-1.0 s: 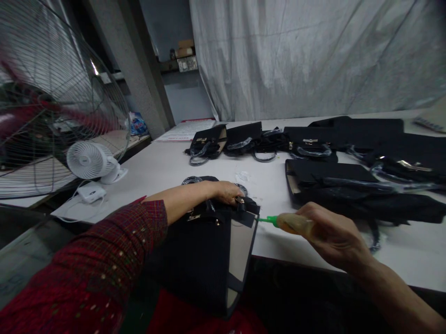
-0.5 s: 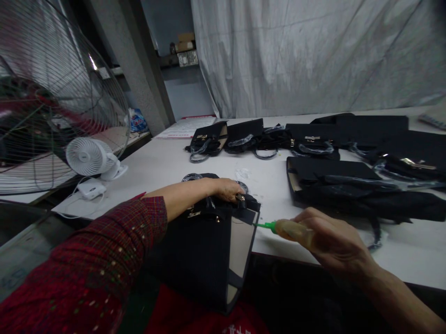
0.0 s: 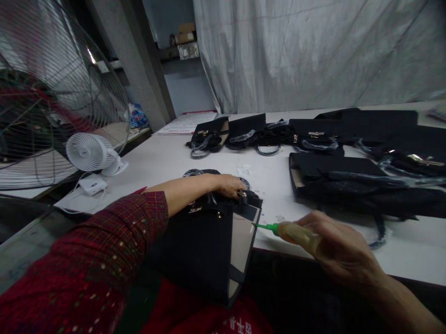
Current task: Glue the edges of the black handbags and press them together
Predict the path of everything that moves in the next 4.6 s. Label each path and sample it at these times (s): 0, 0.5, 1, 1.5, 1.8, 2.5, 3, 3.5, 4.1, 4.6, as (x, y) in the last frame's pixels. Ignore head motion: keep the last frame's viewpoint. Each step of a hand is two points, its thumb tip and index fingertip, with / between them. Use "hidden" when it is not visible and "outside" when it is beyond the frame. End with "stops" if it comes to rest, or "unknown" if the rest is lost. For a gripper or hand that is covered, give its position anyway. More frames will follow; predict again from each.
black handbag with beige sides: (205, 236) (206, 235) (207, 236) (206, 236) (207, 237) (205, 236) (206, 236) (206, 236) (209, 202) (223, 187)
glue bottle with green nozzle: (296, 236) (301, 267) (299, 281) (301, 284) (301, 293) (307, 227) (299, 219) (306, 270) (351, 260) (327, 240)
left hand: (240, 202)/(239, 201) (241, 202)/(240, 201) (240, 202)/(239, 202) (240, 202)/(240, 201) (241, 202)/(240, 201) (242, 202)/(240, 201) (241, 201)/(239, 200) (241, 201)/(241, 201) (232, 161)/(235, 160) (249, 155)/(250, 152)
right hand: (305, 246)/(299, 243) (309, 271)/(299, 263) (310, 278)/(298, 273) (316, 297)/(306, 289) (311, 296)/(300, 288) (308, 232)/(306, 226) (299, 225)/(302, 218) (308, 276)/(300, 265) (343, 265)/(354, 258) (324, 244)/(326, 238)

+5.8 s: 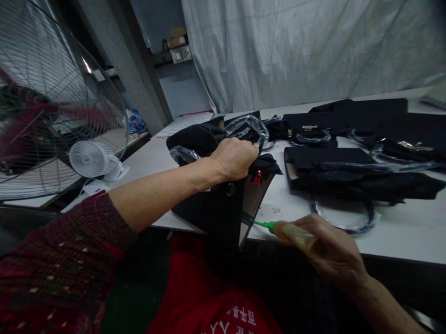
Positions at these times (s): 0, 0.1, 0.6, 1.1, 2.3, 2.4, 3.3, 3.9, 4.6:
black handbag with beige sides: (220, 189) (219, 189) (219, 191) (219, 192) (219, 194) (218, 194) (217, 193) (217, 193) (207, 163)
glue bottle with green nozzle: (293, 234) (294, 231) (293, 228) (292, 230) (290, 244) (291, 241) (288, 249) (289, 246) hidden
left hand: (244, 164)/(249, 159) (243, 163)/(247, 159) (242, 165)/(248, 160) (241, 166)/(247, 161) (240, 169)/(248, 161) (240, 168)/(248, 160) (239, 169)/(248, 159) (237, 168)/(247, 159) (212, 149)/(215, 139)
right hand: (295, 238)/(291, 234) (296, 237)/(291, 234) (294, 229)/(291, 226) (295, 230)/(293, 230) (292, 244)/(290, 242) (291, 242)/(290, 238) (290, 256)/(287, 251) (290, 256)/(287, 251) unknown

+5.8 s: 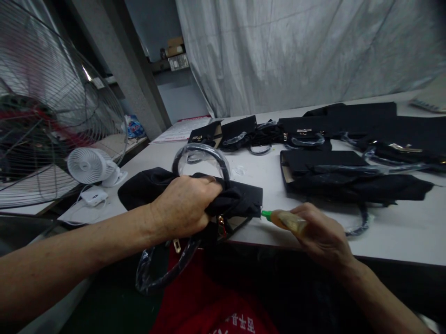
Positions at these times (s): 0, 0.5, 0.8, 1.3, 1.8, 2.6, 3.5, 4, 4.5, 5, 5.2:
black handbag with beige sides: (206, 206) (204, 209) (204, 210) (204, 212) (204, 215) (205, 219) (210, 225) (211, 227) stops
glue bottle with green nozzle: (286, 221) (286, 224) (288, 227) (283, 227) (291, 224) (289, 223) (296, 221) (289, 228) (290, 234) (291, 236) (293, 250)
left hand: (205, 204)/(211, 203) (202, 208)/(208, 208) (199, 212)/(206, 211) (198, 218)/(206, 218) (197, 222)/(202, 223) (196, 231)/(200, 235) (200, 246)/(202, 250) (203, 248)/(203, 253) (204, 251)/(203, 257) stops
right hand: (295, 225)/(291, 223) (296, 230)/(289, 226) (297, 233)/(290, 229) (299, 227)/(297, 230) (295, 223)/(297, 227) (297, 224)/(296, 227) (294, 219)/(299, 218) (291, 221)/(295, 226) (294, 234)/(296, 235) (293, 239)/(293, 238) (294, 247)/(290, 245)

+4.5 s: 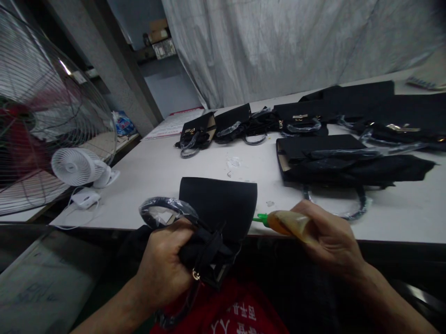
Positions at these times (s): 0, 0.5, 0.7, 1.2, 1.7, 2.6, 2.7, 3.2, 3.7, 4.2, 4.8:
black handbag with beige sides: (204, 225) (204, 225) (205, 226) (205, 225) (203, 224) (202, 225) (200, 224) (203, 225) (199, 226) (191, 229) (186, 234)
glue bottle with green nozzle: (287, 224) (288, 226) (291, 240) (290, 224) (285, 212) (290, 220) (286, 212) (281, 217) (285, 209) (278, 216) (270, 225)
left hand: (197, 248)/(196, 255) (197, 250)/(197, 256) (197, 252)/(196, 257) (194, 251)/(194, 257) (192, 250)/(193, 256) (188, 248)/(190, 253) (188, 248)/(191, 253) (187, 248)/(190, 253) (185, 250)/(188, 255) (178, 253)/(179, 258) (173, 258)/(172, 262)
right hand: (291, 223)/(293, 224) (290, 229)/(290, 228) (292, 237)/(287, 235) (290, 225)/(292, 224) (293, 214)/(293, 215) (289, 222)/(288, 220) (292, 217)/(288, 216) (288, 216)/(286, 218) (286, 208)/(288, 211) (280, 219)/(282, 220) (267, 227)/(278, 229)

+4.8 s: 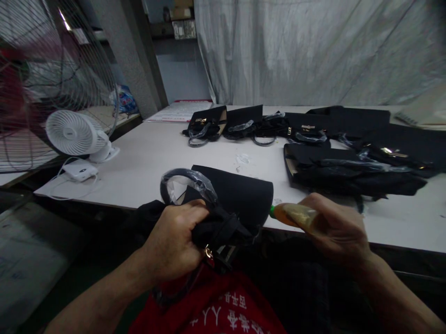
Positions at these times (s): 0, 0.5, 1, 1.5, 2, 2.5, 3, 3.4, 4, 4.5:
glue bottle with green nozzle: (294, 215) (286, 212) (291, 220) (289, 223) (303, 218) (288, 216) (300, 211) (301, 216) (284, 215) (292, 214)
right hand: (293, 216)/(301, 219) (297, 217)/(297, 217) (292, 222)/(295, 221) (293, 227)/(293, 223) (293, 224)/(297, 218) (291, 216)/(294, 216) (295, 214)/(297, 211) (300, 219)/(305, 216) (286, 219)/(293, 222) (290, 213)/(293, 212)

